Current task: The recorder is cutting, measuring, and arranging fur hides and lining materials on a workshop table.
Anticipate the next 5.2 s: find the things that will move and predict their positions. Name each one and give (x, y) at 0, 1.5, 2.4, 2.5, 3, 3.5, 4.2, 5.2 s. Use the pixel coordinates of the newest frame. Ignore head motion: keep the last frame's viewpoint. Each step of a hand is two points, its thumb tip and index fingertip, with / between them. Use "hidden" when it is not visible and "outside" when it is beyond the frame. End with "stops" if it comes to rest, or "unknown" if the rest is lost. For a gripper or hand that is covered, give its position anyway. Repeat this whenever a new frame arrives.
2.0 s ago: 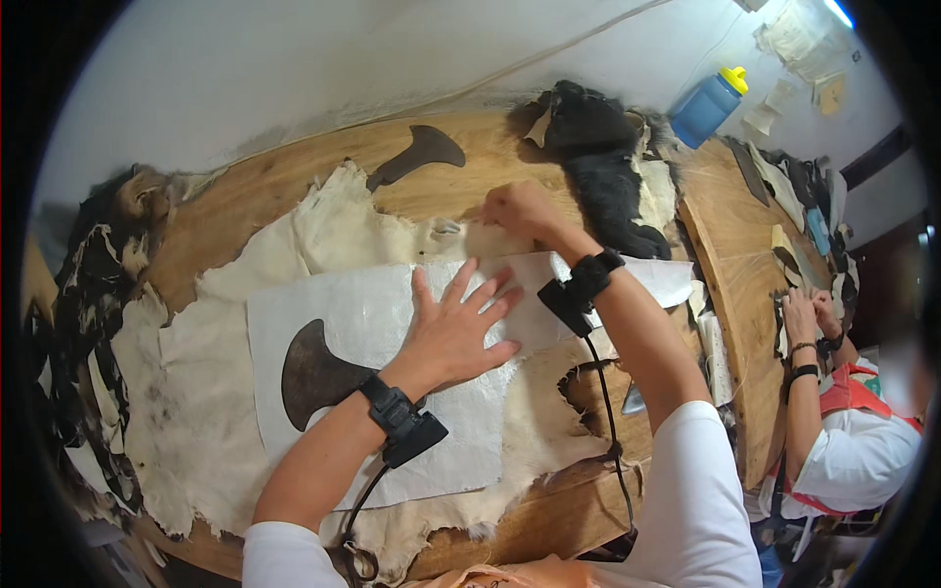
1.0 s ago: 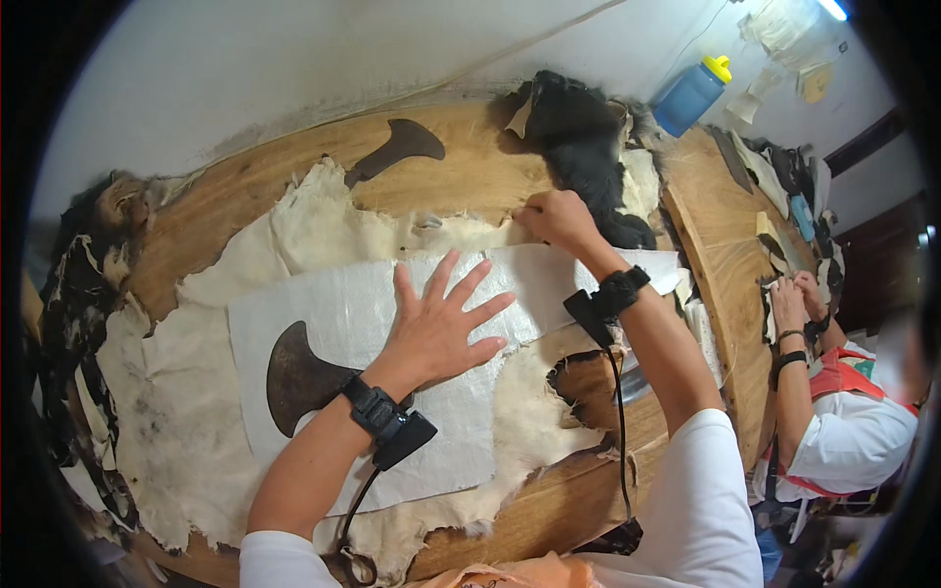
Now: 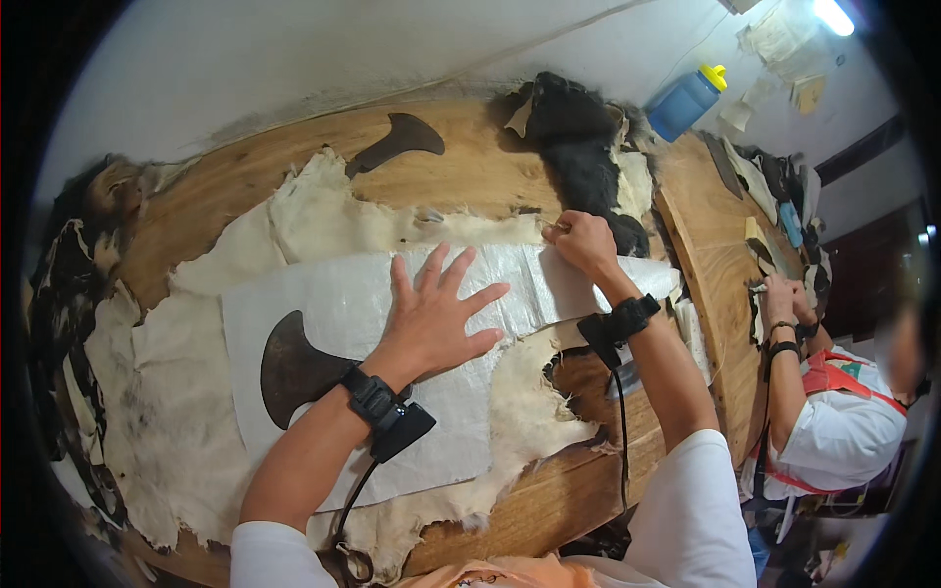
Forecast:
white pattern sheet: (416, 345) (416, 345) (408, 337) (409, 336) (412, 338) (413, 334) (415, 329) (402, 371)
left hand: (494, 336)/(502, 288) (455, 341)/(449, 303) (235, 363)/(233, 336) (235, 364)/(232, 339) (238, 374)/(233, 347) (235, 369)/(230, 342) (234, 363)/(231, 337) (247, 356)/(243, 329)
right hand: (551, 231)/(560, 228) (517, 250)/(514, 240) (557, 230)/(558, 228) (556, 228)/(557, 225) (551, 225)/(554, 225) (547, 221)/(551, 220) (565, 188)/(567, 188) (564, 209)/(570, 210)

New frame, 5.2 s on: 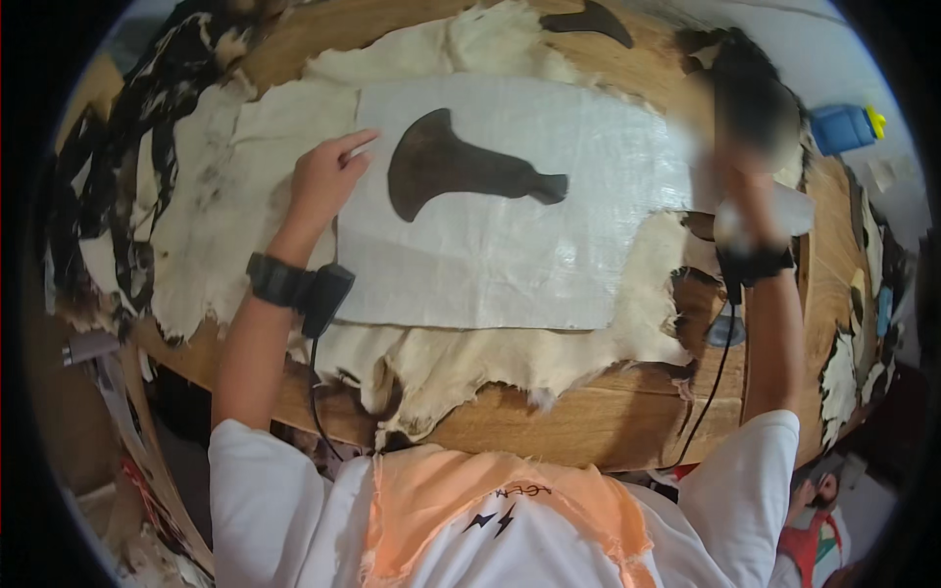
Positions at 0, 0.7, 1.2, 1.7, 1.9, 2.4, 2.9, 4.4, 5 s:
white pattern sheet: (537, 213) (541, 201) (535, 173) (472, 151) (472, 151) (472, 151) (472, 151) (472, 151) (515, 186)
large dark crescent-blade knife: (459, 169) (459, 169) (459, 169) (459, 169) (459, 169) (459, 169) (459, 169) (546, 163) (553, 159)
large cream hide with dark fur side: (287, 184) (287, 184) (287, 184) (287, 184) (295, 159) (286, 164) (287, 165) (297, 184) (297, 184)
left hand: (365, 159)/(372, 133) (372, 168)/(377, 142) (369, 153)/(375, 130) (422, 152)/(412, 112) (423, 153)/(412, 108) (423, 154)/(417, 118) (411, 164)/(417, 130) (403, 157)/(407, 115) (341, 249)/(334, 250)
right hand: (719, 152)/(723, 157) (719, 160)/(717, 164) (718, 163)/(718, 166) (571, 52)/(583, 54) (530, 47)/(547, 49) (556, 158)/(542, 151) (590, 182)/(576, 172) (626, 188)/(604, 152) (635, 189)/(616, 153)

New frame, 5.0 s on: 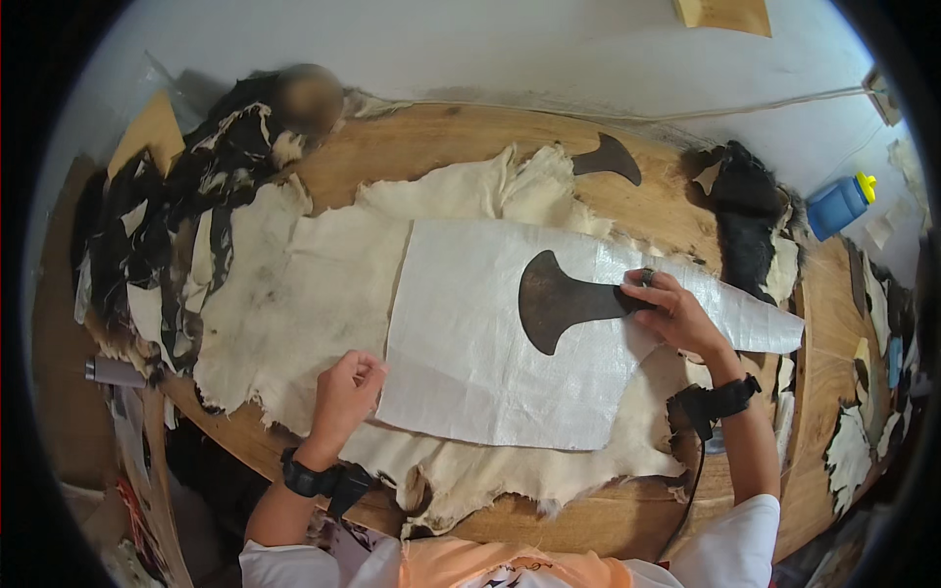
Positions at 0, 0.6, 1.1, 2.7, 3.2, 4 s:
left hand: (383, 367)/(376, 366) (388, 403)/(371, 418) (444, 332)/(439, 304) (451, 313)/(449, 264) (437, 440)/(470, 415) (387, 458)/(434, 431)
right hand: (640, 323)/(625, 292) (594, 333)/(579, 288) (595, 334)/(583, 290) (649, 307)/(656, 268) (667, 329)/(663, 309) (690, 439)/(699, 418)

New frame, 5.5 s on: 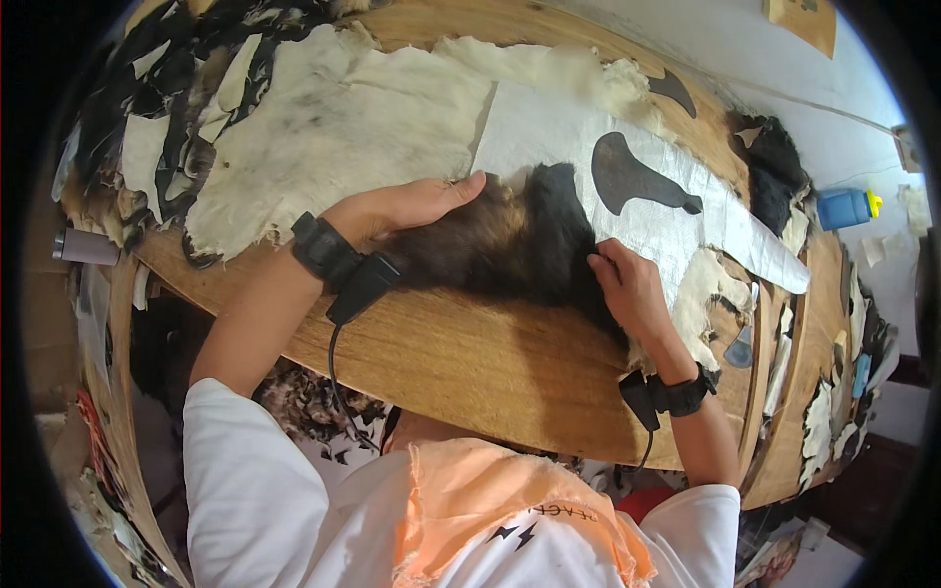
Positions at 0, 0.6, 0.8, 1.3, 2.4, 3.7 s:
large cream hide with dark fur side: (404, 140) (410, 163) (415, 148) stops
shiny steel fan-blade knife: (743, 340) (743, 340) (743, 340) (743, 340) (765, 335) (654, 310)
left hand: (492, 188)/(465, 217) (408, 232)/(439, 322) (473, 249)/(451, 293) (634, 270)/(634, 264) (595, 322)/(611, 298) (421, 279)/(457, 260)
right hand: (594, 261)/(599, 257) (568, 390)/(539, 346) (547, 428)/(512, 399) (681, 377)/(680, 366) (757, 326)/(761, 324) (653, 325)/(649, 298)

